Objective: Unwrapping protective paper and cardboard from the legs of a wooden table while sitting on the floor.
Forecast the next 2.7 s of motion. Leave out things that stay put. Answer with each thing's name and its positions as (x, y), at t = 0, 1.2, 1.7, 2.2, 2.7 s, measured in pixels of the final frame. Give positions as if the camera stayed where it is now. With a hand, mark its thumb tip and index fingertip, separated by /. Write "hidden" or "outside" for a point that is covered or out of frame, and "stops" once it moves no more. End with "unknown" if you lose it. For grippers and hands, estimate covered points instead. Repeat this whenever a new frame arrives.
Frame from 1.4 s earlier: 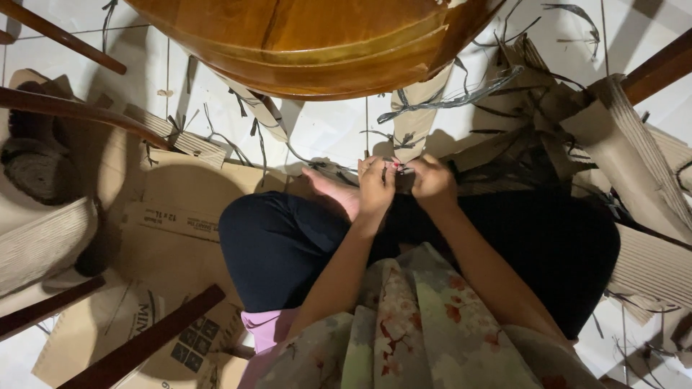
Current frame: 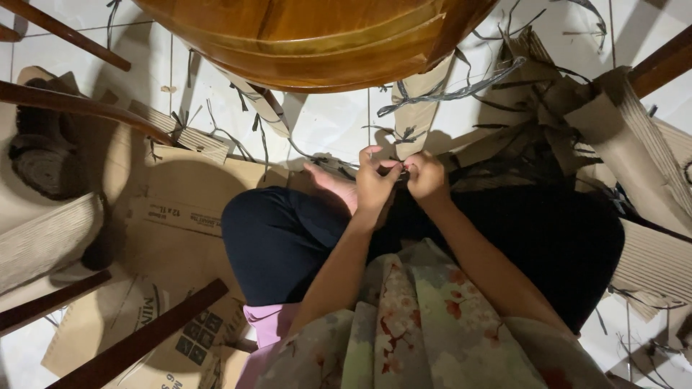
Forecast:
small brown cardboard wrap piece: hidden (407, 178) (410, 177) (422, 167) (464, 131)
left hand: (400, 167)/(379, 148) (389, 165)/(374, 156) (390, 174)/(395, 175) (408, 178)/(402, 170) (441, 177)/(444, 164)
right hand: (406, 163)/(409, 165) (426, 156)/(418, 153) (425, 163)/(428, 159) (442, 160)/(440, 158) (512, 103)/(509, 111)

